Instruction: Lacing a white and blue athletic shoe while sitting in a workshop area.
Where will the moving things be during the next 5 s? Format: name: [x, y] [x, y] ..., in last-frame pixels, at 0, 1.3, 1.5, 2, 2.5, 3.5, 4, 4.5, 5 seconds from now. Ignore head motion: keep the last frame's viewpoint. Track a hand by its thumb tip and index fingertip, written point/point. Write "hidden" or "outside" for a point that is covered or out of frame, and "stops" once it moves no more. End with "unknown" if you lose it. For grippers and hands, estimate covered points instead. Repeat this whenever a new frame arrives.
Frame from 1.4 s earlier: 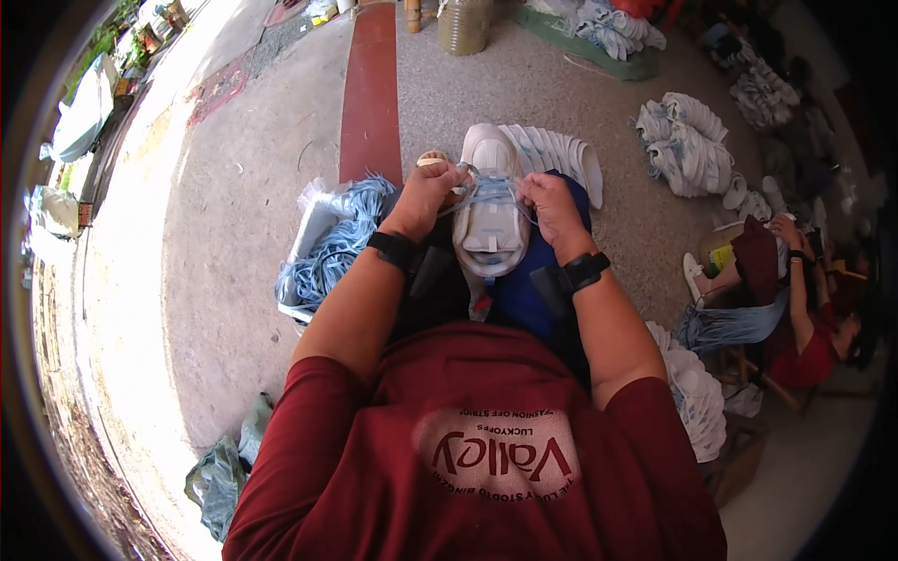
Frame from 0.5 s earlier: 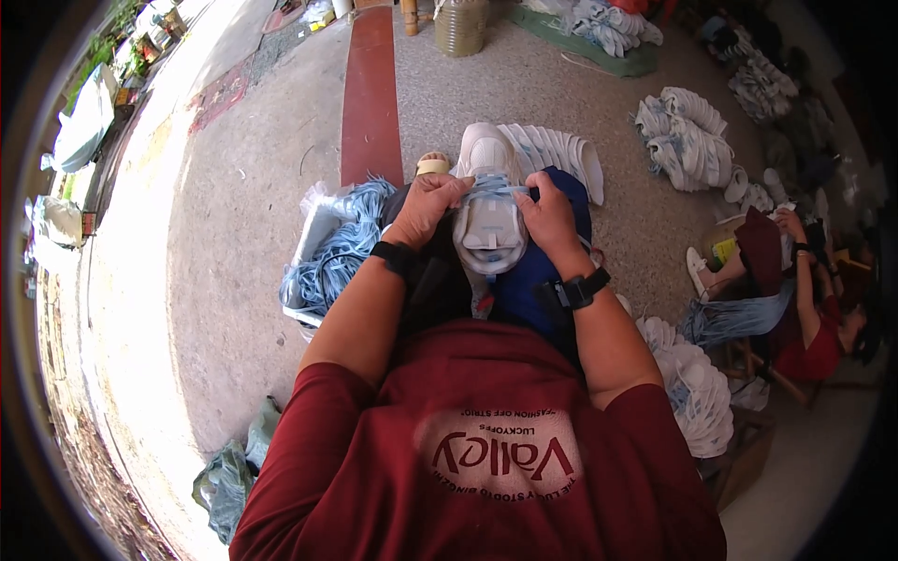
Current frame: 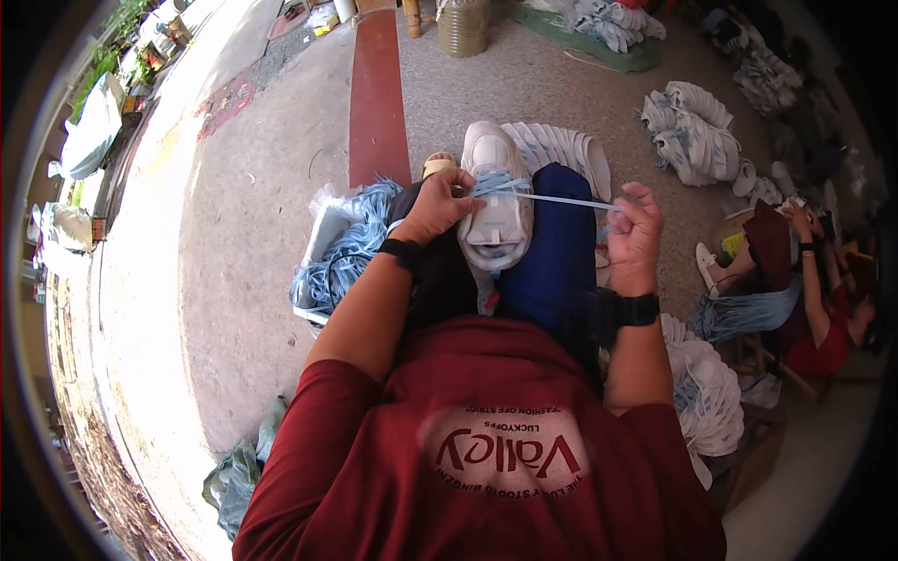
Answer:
left hand: [479, 204]/[471, 194] [309, 251]/[311, 249] [274, 282]/[276, 281] [268, 329]/[265, 336] [439, 231]/[434, 237] [462, 195]/[455, 204] [501, 201]/[495, 199] [500, 198]/[494, 197] [456, 193]/[455, 196]
right hand: [619, 200]/[630, 186] [676, 253]/[679, 257] [701, 278]/[703, 283] [706, 338]/[712, 342] [538, 216]/[549, 218] [513, 184]/[523, 188] [510, 201]/[512, 196] [518, 196]/[520, 196] [482, 205]/[485, 201]

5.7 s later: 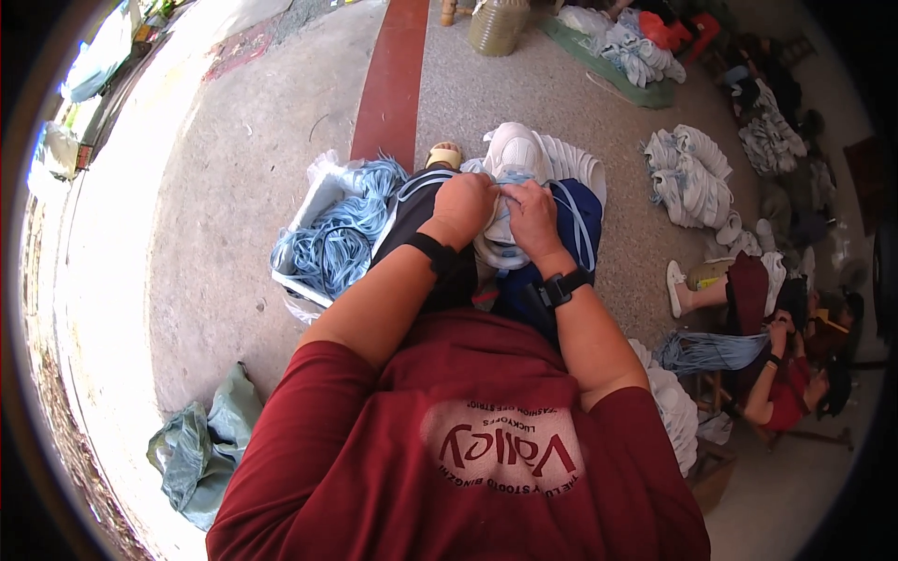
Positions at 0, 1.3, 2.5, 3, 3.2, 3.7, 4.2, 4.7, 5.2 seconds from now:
light blue shoelace: [514, 180] [512, 183] [520, 186] [538, 189] [543, 189] [518, 186] [510, 184] stops
left hand: [495, 192]/[485, 193] [495, 203]/[494, 197] [498, 199]/[494, 200] [512, 203]/[514, 200] [538, 188]/[534, 188] [519, 281]/[521, 277] [516, 273]/[519, 270] [503, 216]/[500, 211] [496, 202]/[494, 200]
right hand: [507, 200]/[503, 192] [515, 211]/[513, 200] [545, 200]/[546, 200] [552, 197]/[552, 196] [550, 194]/[548, 193] [530, 203]/[527, 203] [531, 204]/[531, 207] [530, 208]/[530, 204] [522, 204]/[522, 197]

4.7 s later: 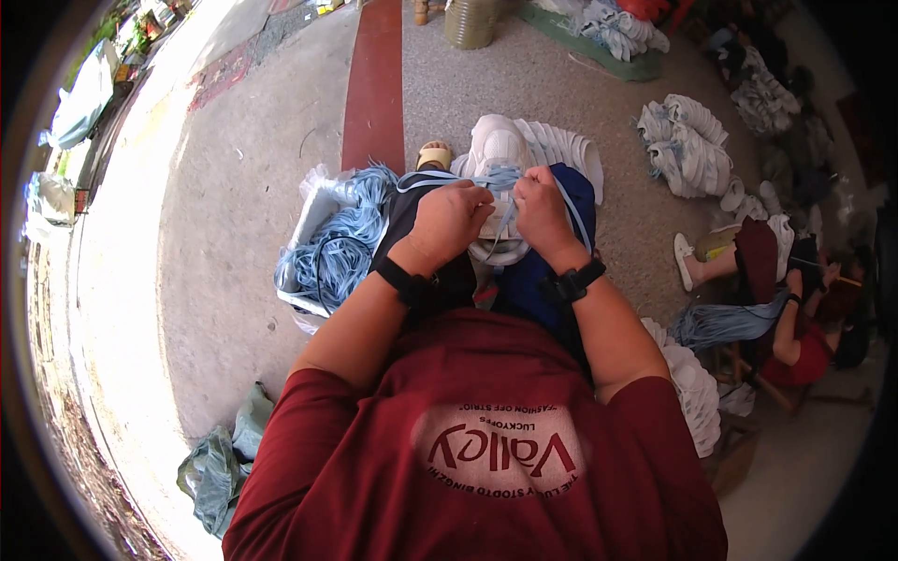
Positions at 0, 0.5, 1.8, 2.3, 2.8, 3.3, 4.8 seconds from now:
left hand: [492, 211]/[489, 206] [484, 197]/[483, 195] [470, 196]/[472, 190] [397, 202]/[395, 206] [352, 210]/[355, 203] [478, 180]/[467, 179] [396, 200]/[395, 193]
right hand: [520, 199]/[520, 195] [512, 195]/[511, 189] [507, 196]/[511, 186] [591, 200]/[590, 196] [609, 226]/[611, 217] [533, 172]/[533, 176] [585, 224]/[586, 211]

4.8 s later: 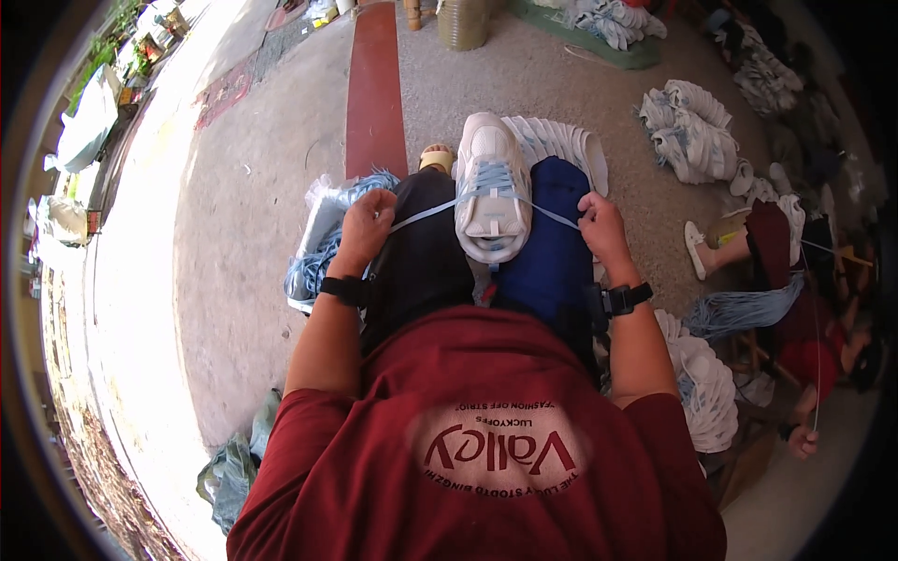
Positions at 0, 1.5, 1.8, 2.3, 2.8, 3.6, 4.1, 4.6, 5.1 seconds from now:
left hand: [390, 205]/[389, 197] [481, 197]/[465, 193] [479, 193]/[463, 195] [480, 195]/[464, 198] [437, 201]/[423, 203] [479, 186]/[477, 190] [481, 188]/[474, 185] [477, 219]/[481, 211] [481, 188]/[481, 182]
right hand: [582, 215]/[582, 202] [518, 193]/[524, 194] [513, 190]/[515, 192] [512, 178]/[515, 179] [512, 189]/[517, 184] [517, 198]/[526, 198] [521, 186]/[523, 183] [532, 216]/[522, 208] [535, 196]/[518, 185]

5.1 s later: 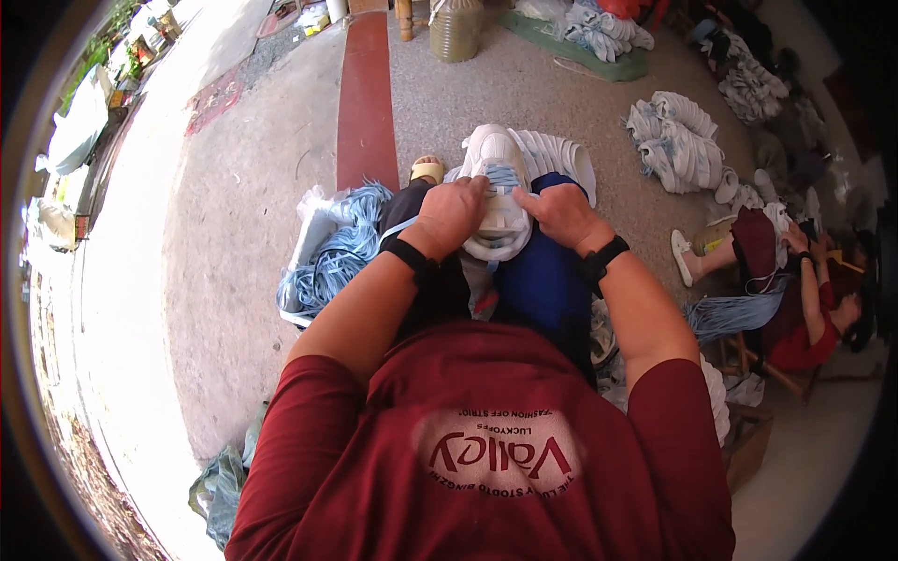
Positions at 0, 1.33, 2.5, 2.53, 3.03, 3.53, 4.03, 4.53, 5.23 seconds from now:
white athletic shoe: [495, 192] [480, 189] [480, 193] [478, 193] [477, 191] [476, 192] [487, 191] [496, 192] [498, 192]
left hand: [481, 200]/[481, 194] [286, 317]/[287, 319] [459, 182]/[457, 186] [458, 182]/[456, 186] [455, 183]/[450, 190] [454, 186]/[450, 191] [462, 186]/[456, 192] [465, 183]/[461, 191] [470, 177]/[467, 185]
right hand: [532, 209]/[516, 198] [641, 324]/[640, 327] [516, 187]/[526, 194] [515, 186]/[526, 193] [515, 185]/[521, 190] [515, 201]/[517, 192] [520, 198]/[518, 199] [523, 199]/[523, 202] [494, 198]/[491, 198]

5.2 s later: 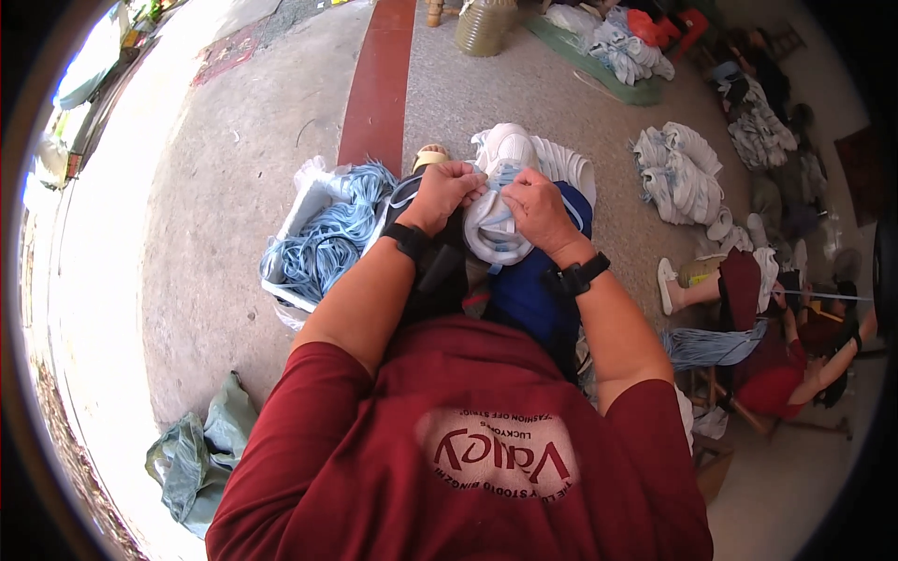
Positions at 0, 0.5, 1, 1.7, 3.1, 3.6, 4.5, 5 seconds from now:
light blue shoelace: [505, 177] [505, 178] [503, 179] [512, 193] [503, 190] [504, 193] [512, 195] [502, 190]
left hand: [484, 175]/[480, 183] [489, 186]/[480, 189] [481, 196]/[475, 195] [484, 192]/[477, 193] [481, 192]/[469, 194] [488, 187]/[486, 198] [361, 210]/[362, 196] [261, 243]/[264, 243]
right hand: [505, 200]/[503, 200] [506, 197]/[498, 188] [497, 203]/[496, 192] [580, 210]/[572, 229] [530, 197]/[529, 198] [525, 197]/[529, 206] [630, 261]/[634, 260] [674, 306]/[675, 309]

